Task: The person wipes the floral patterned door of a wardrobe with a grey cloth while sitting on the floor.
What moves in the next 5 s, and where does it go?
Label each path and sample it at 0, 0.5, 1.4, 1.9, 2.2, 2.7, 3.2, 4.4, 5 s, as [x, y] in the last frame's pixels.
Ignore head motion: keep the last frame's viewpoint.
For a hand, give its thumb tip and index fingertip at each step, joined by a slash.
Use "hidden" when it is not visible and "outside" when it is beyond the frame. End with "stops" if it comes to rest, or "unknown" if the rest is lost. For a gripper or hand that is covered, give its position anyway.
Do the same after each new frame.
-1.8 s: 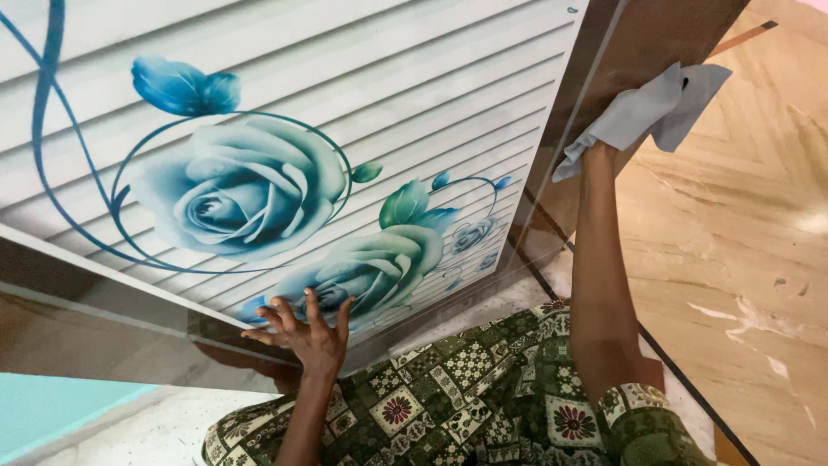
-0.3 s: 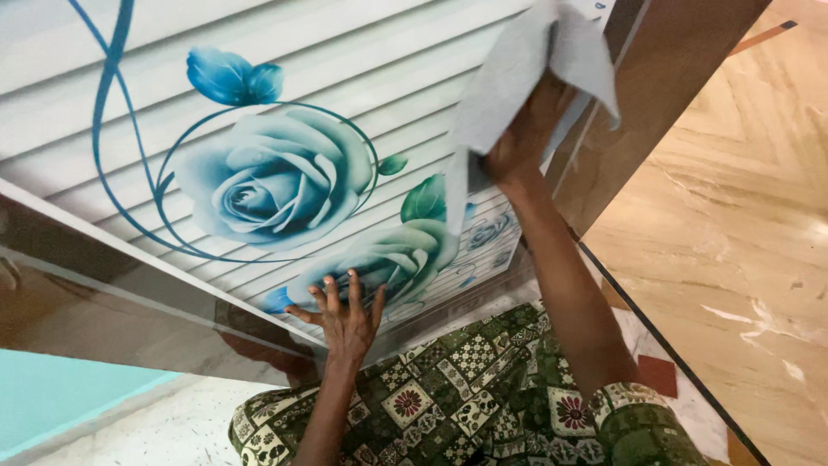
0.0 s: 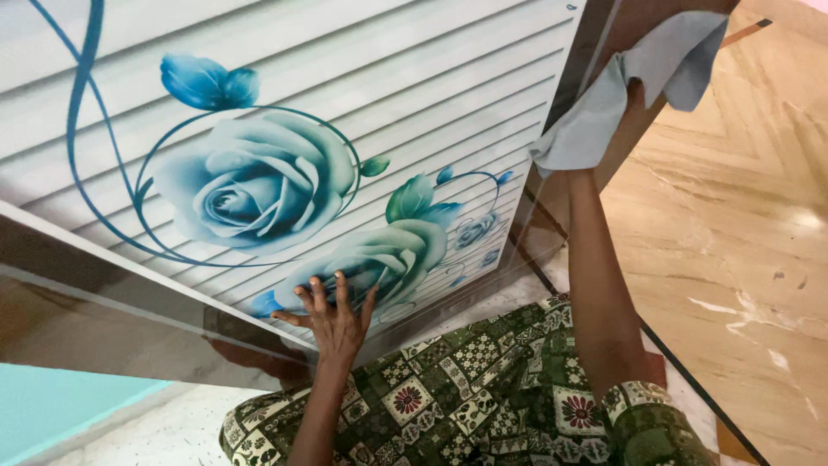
grey cloth: [631, 85] [632, 106] [240, 251] [429, 148] [537, 89] outside [504, 37] [112, 331] [236, 118]
left hand: [375, 290]/[339, 272] [371, 289]/[338, 272] [371, 298]/[344, 286] [348, 295]/[298, 300] [327, 295]/[268, 308] [323, 294]/[272, 284] [311, 299]/[269, 285] [322, 299]/[296, 287] [308, 298]/[280, 284]
right hand: [576, 92]/[608, 87] [606, 82]/[648, 79] [230, 275]/[196, 245] unknown

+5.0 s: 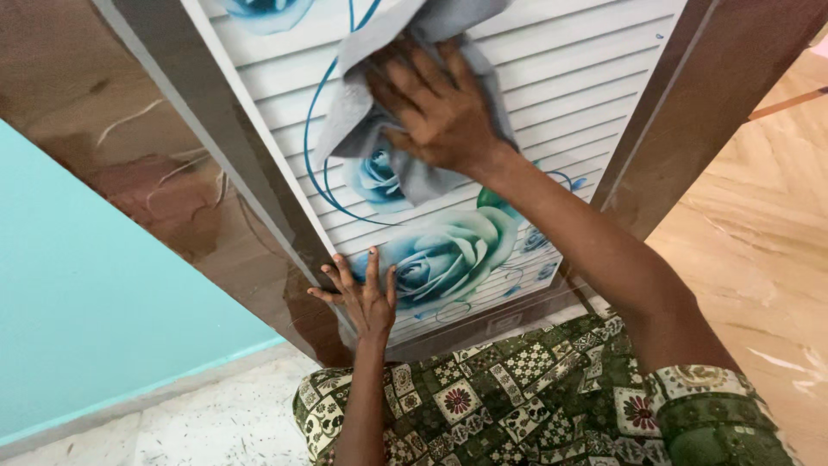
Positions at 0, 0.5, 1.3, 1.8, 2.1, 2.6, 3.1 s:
grey cloth: [408, 91] [643, 44] [497, 141] [535, 129] [664, 141] [674, 154] [510, 188]
left hand: [393, 267]/[375, 250] [392, 265]/[370, 248] [397, 266]/[374, 249] [394, 268]/[377, 251] [394, 268]/[374, 250] [392, 266]/[371, 252] [522, 300]/[520, 278]
right hand: [389, 134]/[374, 78] [601, 54]/[686, 26] [470, 185]/[473, 142] [512, 149]/[519, 127] [633, 129]/[651, 111] [651, 146]/[672, 125] [463, 225]/[463, 198]

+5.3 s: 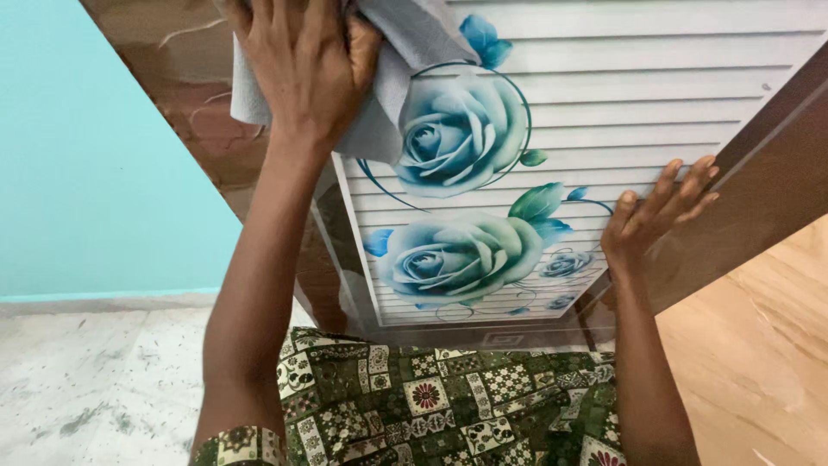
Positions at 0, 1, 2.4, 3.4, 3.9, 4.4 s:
grey cloth: hidden [326, 238] [399, 197] [376, 193] [470, 205] [347, 180]

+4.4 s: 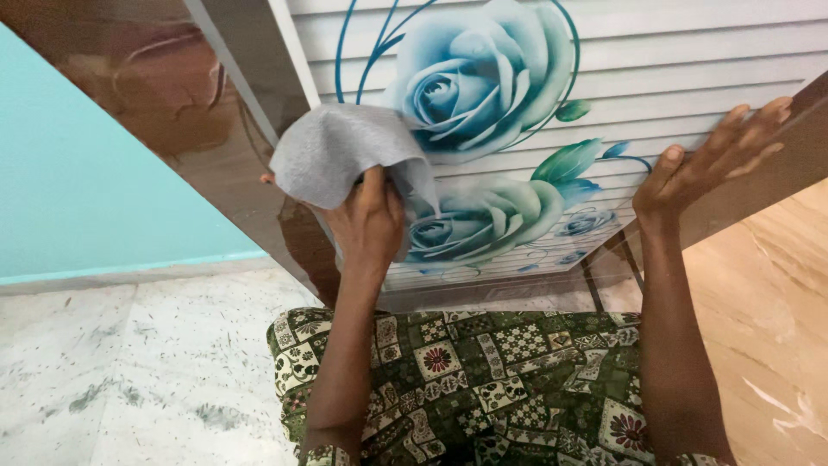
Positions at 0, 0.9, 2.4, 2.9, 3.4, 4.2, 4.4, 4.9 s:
grey cloth: [347, 155] [306, 236] [447, 231] [455, 232] [487, 206] [745, 189] [739, 197] [643, 162]
left hand: [378, 180]/[373, 144] [348, 226]/[307, 210] [488, 256]/[480, 236] [479, 254]/[473, 240] [458, 236]/[461, 220] [388, 209]/[359, 183] stops
right hand: [679, 149]/[741, 112] [677, 145]/[735, 113] [488, 274]/[494, 258] [462, 273]/[470, 261] [499, 210]/[503, 185] [715, 173]/[731, 165] [693, 175]/[705, 167] [593, 156]/[617, 133]

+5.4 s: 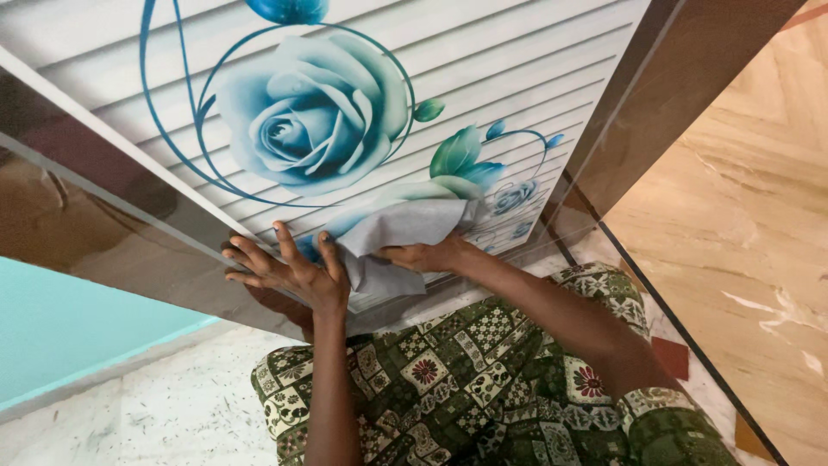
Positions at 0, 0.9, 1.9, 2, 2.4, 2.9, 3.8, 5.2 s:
grey cloth: [401, 237] [543, 152] [656, 94] [648, 76] [474, 125] [414, 190] [653, 113] [635, 14]
left hand: [322, 236]/[278, 225] [370, 231]/[338, 214] [394, 232]/[356, 211] [395, 232]/[357, 211] [396, 232]/[342, 221] [376, 235]/[338, 229] [395, 234]/[350, 214] [395, 239]/[352, 218]
right hand: [390, 252]/[366, 234] [520, 178]/[520, 141] [615, 101]/[652, 100] [594, 95]/[640, 92] [406, 166]/[434, 115] [404, 213]/[398, 173] [644, 96]/[682, 81] [615, 20]/outside

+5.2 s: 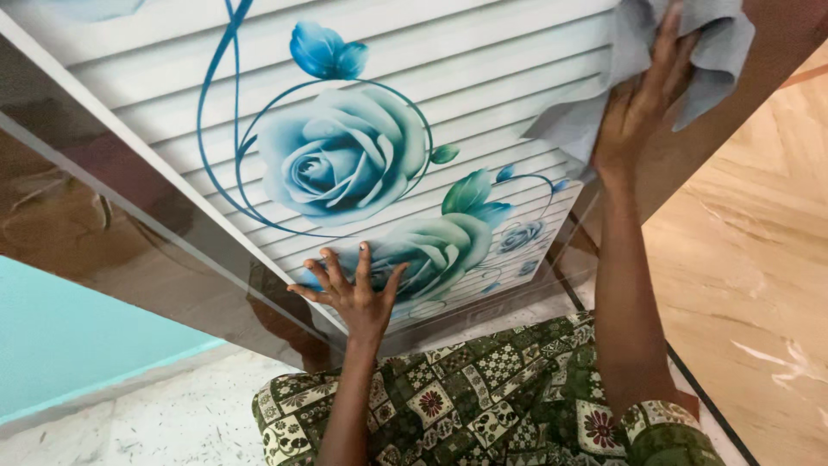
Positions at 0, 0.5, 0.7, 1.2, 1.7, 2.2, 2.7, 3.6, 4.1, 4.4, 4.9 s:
grey cloth: [647, 71] [721, 119] [721, 127] [662, 72] [464, 159] [409, 234] [616, 108] [702, 124] [545, 130] [414, 224] [444, 200]
left hand: [406, 267]/[366, 245] [405, 266]/[364, 245] [406, 266]/[366, 244] [406, 267]/[367, 244] [406, 267]/[363, 248] [394, 268]/[353, 260] [403, 266]/[363, 243] stops
right hand: [628, 75]/[661, 24] [701, 100]/[728, 82] [682, 113]/[693, 103] [597, 99]/[620, 85] [422, 215]/[435, 187] [402, 261]/[403, 219] [559, 135]/[596, 95] [650, 121]/[700, 115] [499, 162]/[541, 122] [392, 241]/[381, 206] [440, 201]/[430, 170]

